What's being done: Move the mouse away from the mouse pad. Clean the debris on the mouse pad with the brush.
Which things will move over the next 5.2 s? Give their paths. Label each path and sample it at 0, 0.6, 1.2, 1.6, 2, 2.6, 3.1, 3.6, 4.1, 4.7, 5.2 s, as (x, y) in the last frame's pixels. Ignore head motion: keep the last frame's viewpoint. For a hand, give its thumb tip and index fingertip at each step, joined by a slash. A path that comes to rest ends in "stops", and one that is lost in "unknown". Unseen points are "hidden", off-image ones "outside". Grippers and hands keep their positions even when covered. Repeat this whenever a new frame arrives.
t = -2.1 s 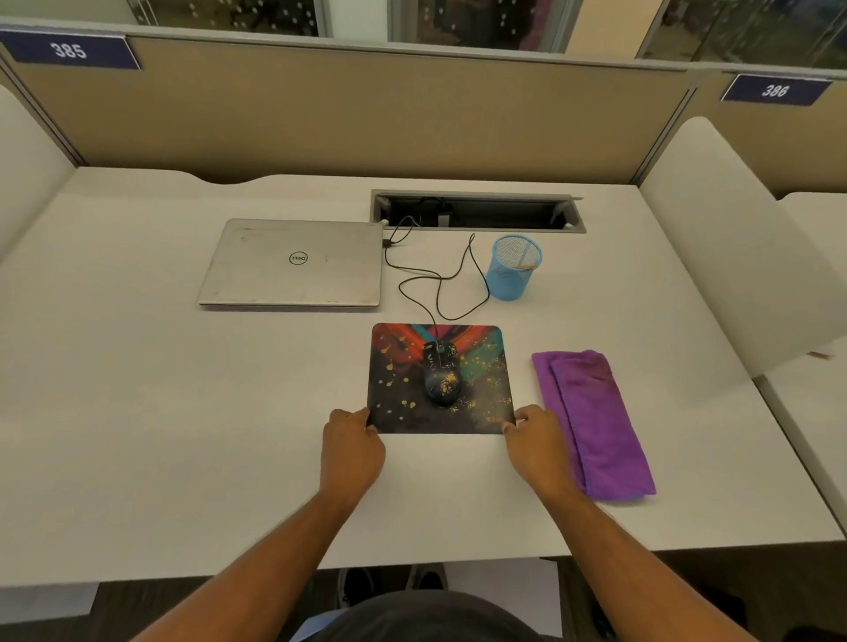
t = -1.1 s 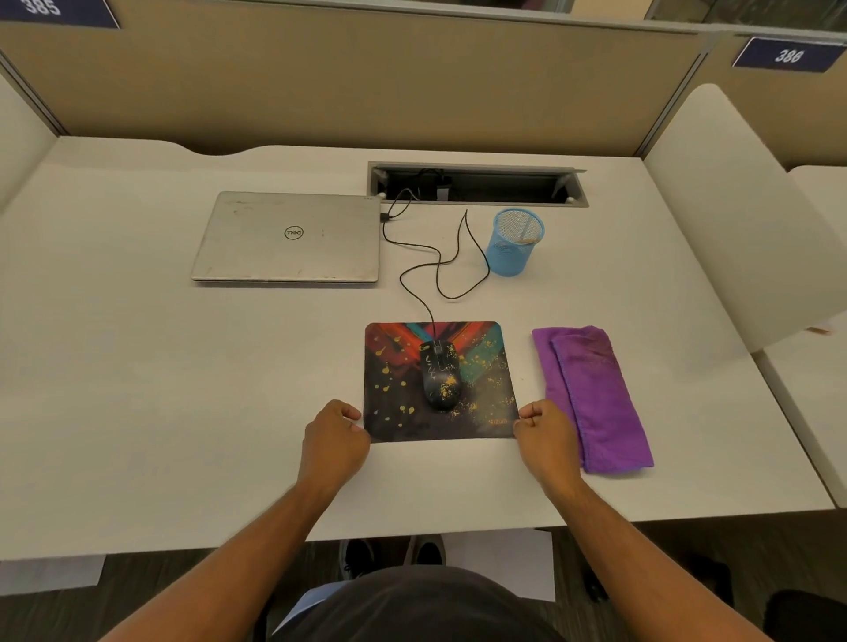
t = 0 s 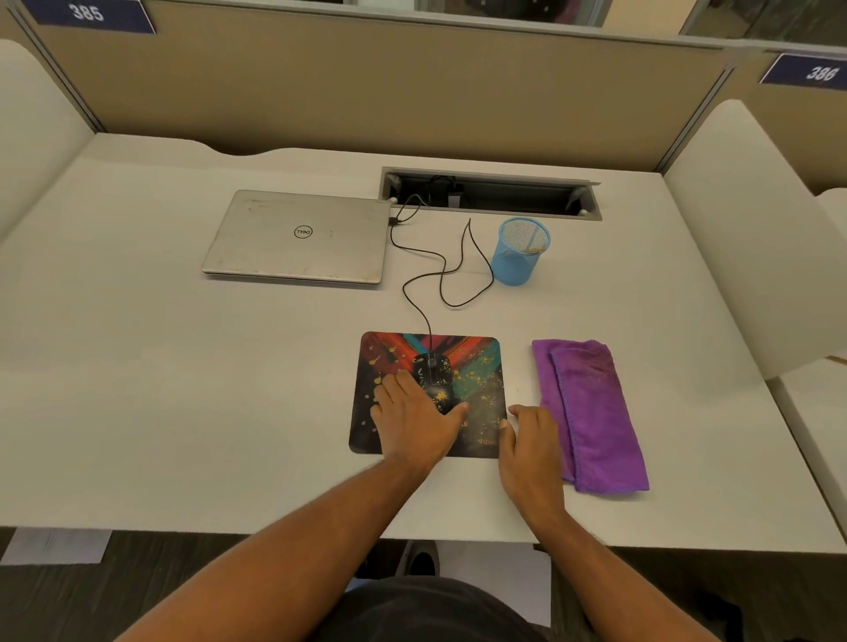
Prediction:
black wired mouse: (433, 380) (433, 382) (351, 382) (263, 383) (240, 376) (242, 372) (234, 382) stops
small brush: (529, 250) (529, 250) (529, 250) (529, 250) (529, 250) (529, 250) (529, 250) (529, 250) (529, 250) (529, 250) (541, 227)
left hand: (465, 398)/(405, 371) (448, 397)/(407, 372) (358, 406)/(323, 381) (271, 407)/(232, 388) (247, 398)/(210, 384) (270, 383)/(208, 360) (382, 344)/(366, 314) (468, 282)/(459, 241) (524, 258)/(521, 210) (523, 249)/(517, 210) (517, 251)/(517, 207)
right hand: (506, 424)/(513, 413) (527, 420)/(536, 392) (526, 421)/(537, 400) (519, 419)/(537, 401) (519, 418)/(535, 401) (524, 416)/(535, 397) (527, 406)/(530, 400) (539, 299)/(550, 288) (528, 260)/(547, 236) (533, 256)/(535, 245) (554, 225)/(559, 218)

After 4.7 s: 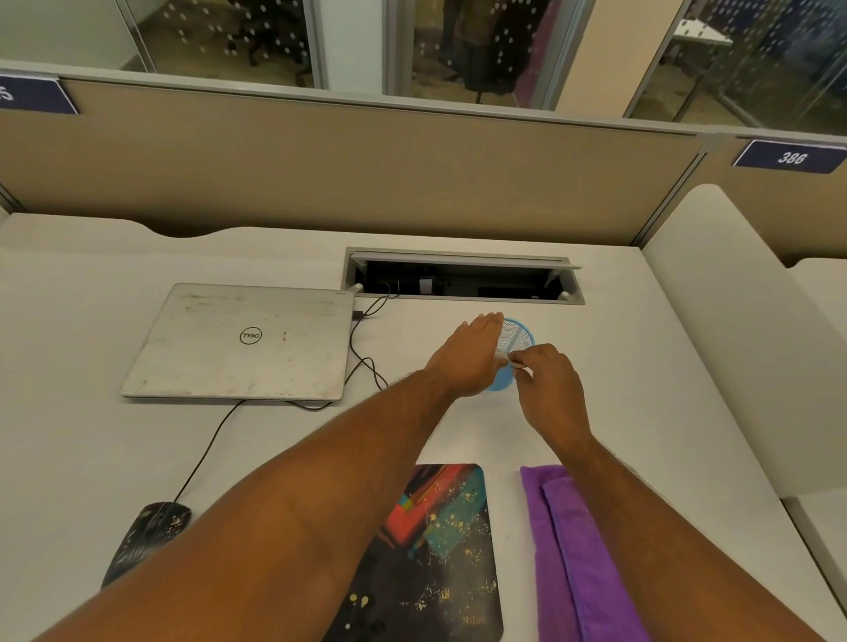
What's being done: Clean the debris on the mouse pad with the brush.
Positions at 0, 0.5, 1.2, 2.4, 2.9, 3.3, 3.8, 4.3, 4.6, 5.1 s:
small brush: (512, 360) (525, 340) (505, 438) (441, 492) (454, 497) (472, 496) (496, 493) (503, 490) (499, 511) (488, 482)
left hand: (505, 360)/(496, 313) (499, 365)/(496, 313) (418, 526)/(410, 452) (406, 555)/(401, 457) stops
right hand: (516, 367)/(518, 352) (540, 340)/(544, 328) (527, 428)/(530, 427) (445, 488)/(443, 487) (459, 479)/(457, 483) (485, 476)/(481, 481) (507, 467)/(506, 470) (516, 476)/(512, 483) (511, 480)/(510, 486) (500, 473)/(497, 479)

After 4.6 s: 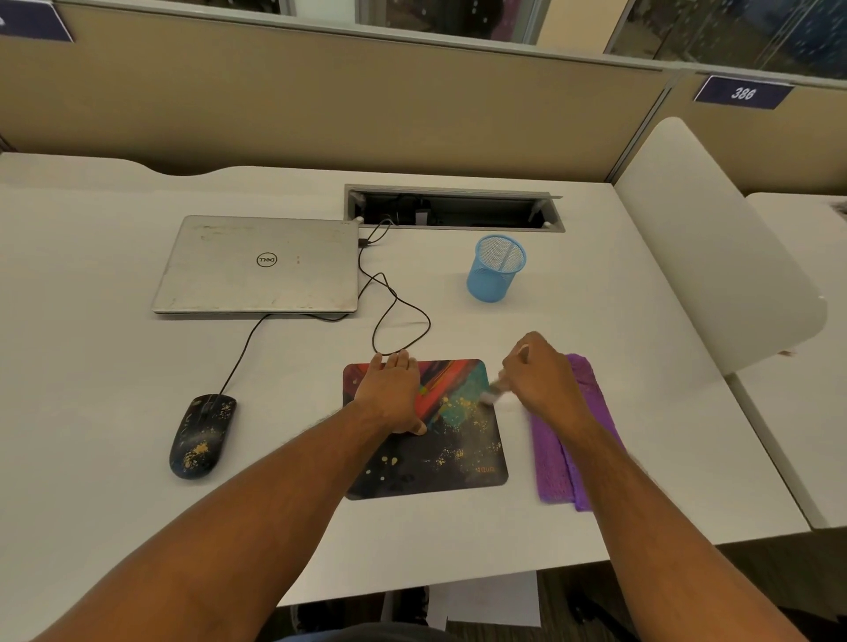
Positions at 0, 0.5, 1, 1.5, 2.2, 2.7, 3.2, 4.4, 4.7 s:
small brush: (503, 380) (493, 358) (486, 363) (485, 386) (465, 372) (458, 385) (465, 416) (459, 448) (444, 456)
right hand: (512, 355)/(511, 360) (503, 350)/(500, 355) (496, 358)/(492, 362) (493, 375)/(493, 374) (473, 363)/(474, 365) (468, 379)/(468, 377) (472, 398)/(469, 395) (461, 441)/(457, 437) (454, 453)/(449, 450)

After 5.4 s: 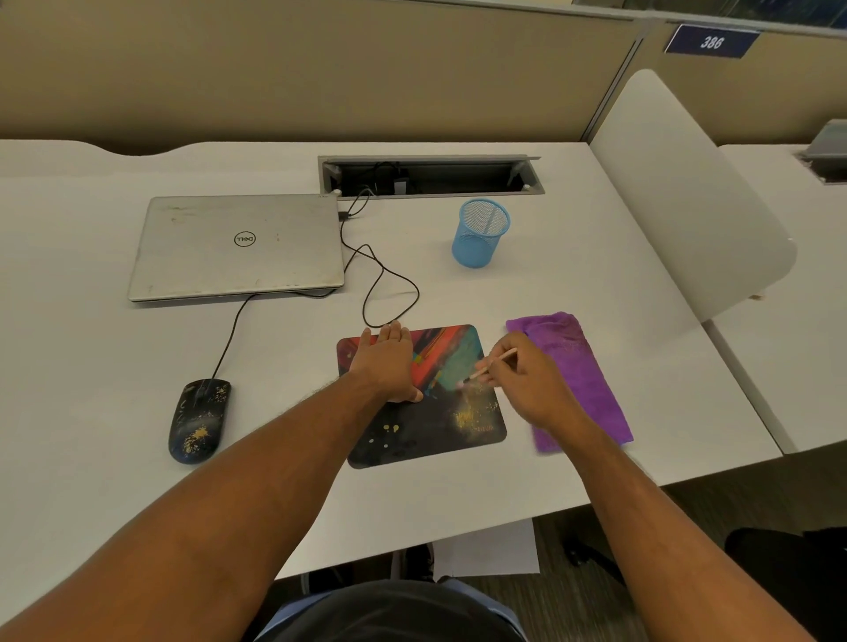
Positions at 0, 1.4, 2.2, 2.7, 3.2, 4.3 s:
small brush: (487, 369) (507, 376) (510, 400) (506, 411) (504, 410) (465, 414)
right hand: (491, 357)/(491, 360) (513, 366)/(514, 372) (515, 384)/(519, 392) (513, 387)/(516, 392) (510, 386)/(514, 392) (476, 406)/(473, 407)

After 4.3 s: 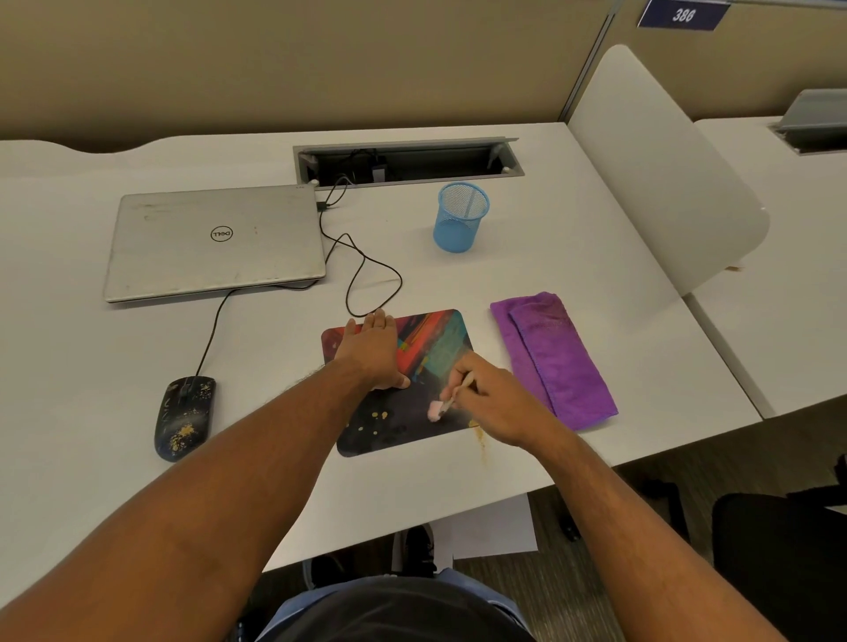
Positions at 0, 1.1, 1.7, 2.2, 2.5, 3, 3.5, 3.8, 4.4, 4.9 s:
small brush: (451, 396) (506, 388) (490, 403) (491, 407) (477, 407) (493, 408) (504, 388) (499, 380) (421, 313) (446, 299)
right hand: (462, 387)/(458, 389) (516, 368)/(516, 372) (496, 386)/(497, 391) (498, 392)/(499, 395) (490, 397)/(485, 398) (504, 390)/(504, 389) (513, 373)/(515, 370) (501, 352)/(503, 354) (433, 306)/(431, 303) (447, 284)/(446, 283)

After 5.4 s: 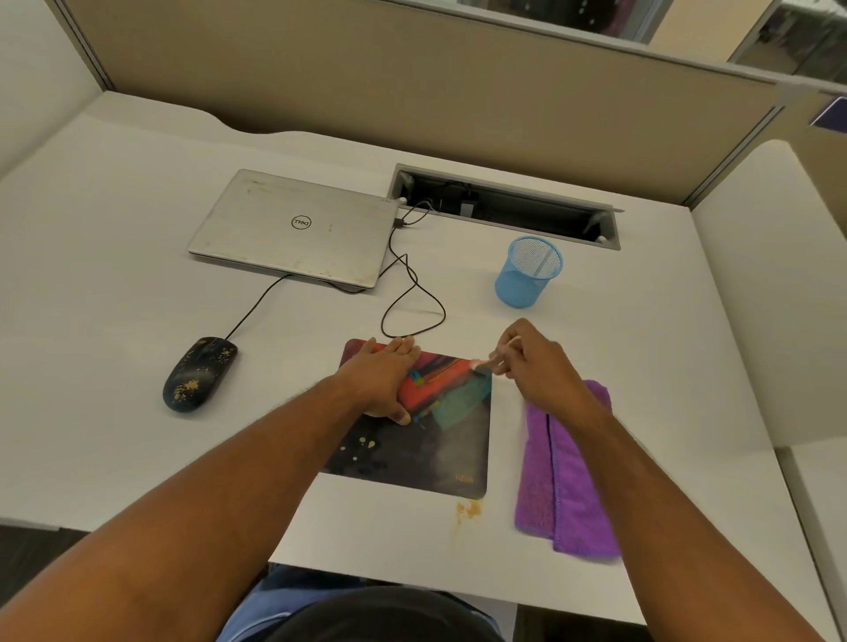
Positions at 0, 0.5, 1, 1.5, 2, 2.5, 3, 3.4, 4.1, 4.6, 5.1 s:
small brush: (495, 357) (502, 384) (507, 354) (496, 383) (487, 383) (496, 366) (483, 380) (495, 355) (468, 366) (468, 363) (458, 382)
right hand: (508, 347)/(503, 353) (513, 354)/(512, 357) (512, 348)/(516, 348) (502, 365)/(506, 364) (500, 350)/(502, 351) (506, 352)/(506, 354) (501, 352)/(501, 356) (500, 348)/(499, 350) (478, 354)/(478, 356) (470, 359)/(469, 361) (463, 354)/(463, 355)

